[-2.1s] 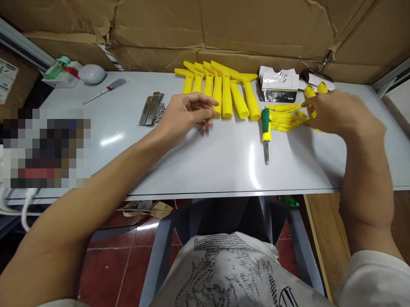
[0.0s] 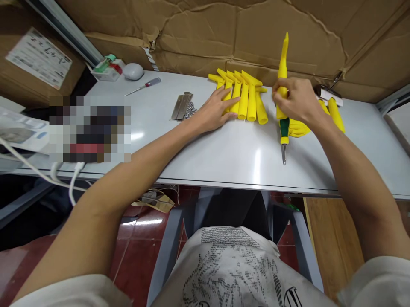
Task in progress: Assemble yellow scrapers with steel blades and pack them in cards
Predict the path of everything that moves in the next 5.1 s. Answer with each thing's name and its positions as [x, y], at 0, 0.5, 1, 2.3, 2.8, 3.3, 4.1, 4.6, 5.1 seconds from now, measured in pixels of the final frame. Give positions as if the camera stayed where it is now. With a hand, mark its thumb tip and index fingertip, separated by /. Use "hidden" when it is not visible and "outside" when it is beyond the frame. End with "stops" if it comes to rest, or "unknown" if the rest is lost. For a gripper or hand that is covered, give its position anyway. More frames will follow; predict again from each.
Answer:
yellow scraper handle: [282, 87] [271, 94] [264, 99] [248, 138] [244, 142] [244, 143] [240, 141] stops
green and yellow screwdriver: [284, 139] [284, 139] [284, 139] hidden [323, 126] [322, 120] stops
steel scraper blade: hidden hidden hidden hidden hidden hidden hidden [182, 107] [180, 94]
left hand: [242, 117]/[239, 99] [247, 117]/[248, 98] [251, 78]/[249, 93] [250, 145]/[254, 139] [246, 148]/[252, 142] [247, 148]/[253, 142] [234, 108]/[224, 105] [186, 106]/[183, 99] [193, 89]/[181, 82]
right hand: [272, 94]/[269, 96] [257, 124]/[263, 109] [253, 130]/[252, 123] unknown

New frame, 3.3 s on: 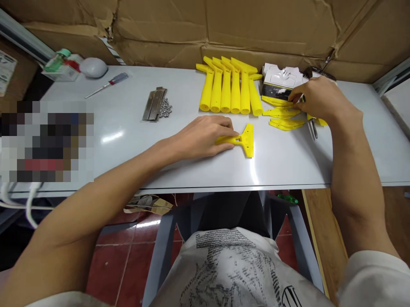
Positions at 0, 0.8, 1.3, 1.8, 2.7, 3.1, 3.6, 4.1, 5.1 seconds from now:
yellow scraper handle: [225, 140] [219, 138] [219, 138] [219, 138] [219, 138] [219, 138] [222, 138] [225, 130] [213, 141]
steel scraper blade: hidden hidden [159, 103] [153, 88] [241, 104] [243, 116] [250, 105] [255, 120] [247, 135]
left hand: [232, 144]/[240, 137] [212, 100]/[202, 97] [165, 103]/[159, 95] [167, 81]/[152, 74] [238, 123]/[222, 121] [246, 141]/[232, 147] [242, 138]/[238, 135] [231, 130]/[235, 122] [177, 85]/[174, 83]
right hand: [301, 102]/[290, 101] [295, 90]/[288, 80] [282, 90]/[272, 89] [273, 83]/[271, 82] [245, 96]/[253, 106] [242, 112]/[246, 114] [238, 109]/[255, 104] [241, 117]/[258, 117] [246, 130]/[255, 133]

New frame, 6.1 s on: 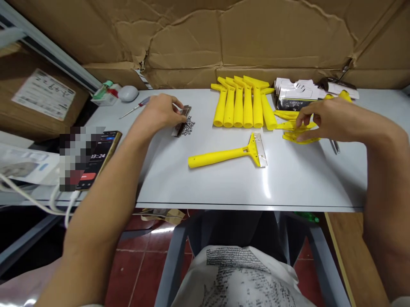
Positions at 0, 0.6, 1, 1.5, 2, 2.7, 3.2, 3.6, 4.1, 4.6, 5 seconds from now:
yellow scraper handle: [226, 156] [226, 156] [230, 156] [235, 154] [239, 152] [224, 154] [222, 154] [220, 154] [222, 150] [218, 149] [215, 142]
steel scraper blade: [261, 150] [261, 150] [261, 150] [261, 150] [261, 150] [260, 150] [256, 149] [255, 149] [259, 141] [257, 143] [262, 124]
yellow clamp plate: hidden hidden hidden [290, 116] [286, 121] [279, 138] [285, 134] [273, 138] [275, 127] [279, 128] [272, 133]
left hand: [181, 117]/[181, 111] [226, 133]/[228, 126] [238, 147]/[235, 143] [245, 146]/[232, 141] [246, 150]/[234, 147] [250, 165]/[259, 152] [241, 152]/[254, 153] [237, 152]/[254, 153] [234, 145]/[257, 143] [236, 146]/[254, 146] [241, 146]/[266, 140]
right hand: [300, 137]/[300, 129] [296, 121]/[289, 116] [296, 119]/[291, 108] [295, 118]/[286, 111] [286, 121]/[282, 111] [280, 137]/[281, 125] [286, 137]/[292, 136] [270, 146]/[268, 145] [271, 132]/[265, 112] [270, 126]/[278, 113] [262, 130]/[274, 118]

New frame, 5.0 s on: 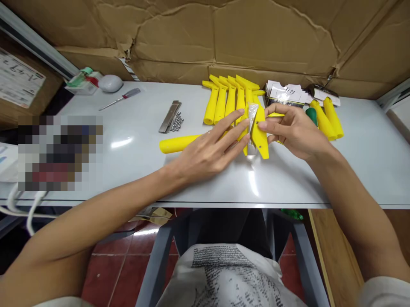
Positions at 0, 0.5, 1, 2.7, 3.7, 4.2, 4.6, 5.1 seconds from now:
yellow scraper handle: [204, 140] [216, 146] [206, 150] [211, 146] [147, 107] [151, 106] [198, 141] [212, 149]
steel scraper blade: [252, 124] [246, 127] [236, 139] [248, 139] [169, 81] [172, 69] [236, 122] [245, 137]
yellow clamp plate: [260, 133] [252, 138] [245, 141] [240, 139] [165, 84] [167, 73] [228, 123] [238, 138]
small steel screw: hidden hidden hidden hidden hidden [191, 98] [245, 105] hidden
left hand: [231, 145]/[254, 140] [237, 139]/[240, 117] [241, 131]/[233, 132] [236, 148]/[233, 144] [168, 87]/[160, 87] [178, 85]/[168, 80] [233, 138]/[221, 123] [236, 152]/[231, 140]
right hand: [250, 130]/[263, 119] [237, 137]/[243, 129] [234, 140]/[240, 134] [228, 145]/[245, 143] unknown

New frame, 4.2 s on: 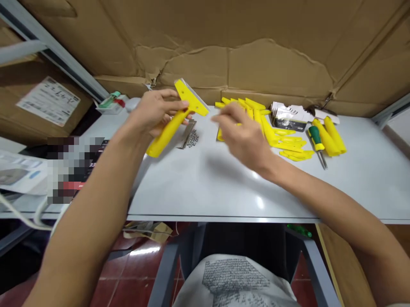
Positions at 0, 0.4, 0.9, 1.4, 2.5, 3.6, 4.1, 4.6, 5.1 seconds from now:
yellow scraper handle: [174, 125] [218, 157] [229, 164] [229, 164] [228, 157] [166, 127] [163, 132] [167, 135] [165, 140]
steel scraper blade: [195, 95] [252, 140] [260, 153] [260, 154] [254, 149] [190, 104] [188, 110] [193, 115] [193, 129]
yellow clamp plate: [190, 98] [245, 141] [253, 154] [253, 154] [248, 149] [186, 107] [183, 112] [188, 117] [188, 130]
small steel screw: [212, 119] [259, 125] hidden hidden hidden hidden hidden hidden hidden
left hand: [199, 107]/[190, 103] [251, 154]/[237, 140] [252, 167]/[246, 155] [254, 167]/[247, 154] [258, 157]/[242, 146] [195, 104]/[176, 103] [189, 119]/[178, 109] [193, 111]/[180, 114] [198, 120]/[181, 123]
right hand: [227, 121]/[212, 127] [256, 125]/[261, 122] [237, 146]/[242, 146] [240, 149]/[245, 149] [240, 149]/[249, 148] [202, 142]/[199, 146] [200, 142]/[197, 145] [255, 134]/[253, 136] [253, 140]/[249, 141]

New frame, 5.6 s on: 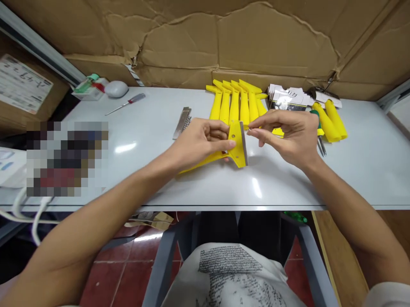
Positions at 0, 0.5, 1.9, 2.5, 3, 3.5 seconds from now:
yellow scraper handle: [213, 159] [222, 161] [214, 151] [215, 150] [213, 149] [217, 152]
steel scraper blade: [244, 143] [247, 154] [247, 141] [243, 138] [241, 136] [253, 147]
yellow clamp plate: [237, 144] [241, 151] [240, 142] [236, 138] [235, 138] [245, 146]
small steel screw: [247, 131] [236, 145] hidden hidden hidden hidden
left hand: [246, 151]/[234, 143] [245, 153]/[243, 148] [251, 146]/[240, 137] [253, 139]/[229, 134] [256, 136]/[227, 134] [245, 151]/[239, 143]
right hand: [243, 130]/[245, 129] [237, 144]/[235, 143] [225, 138]/[250, 129] [230, 141]/[239, 139] [225, 139]/[237, 140] unknown

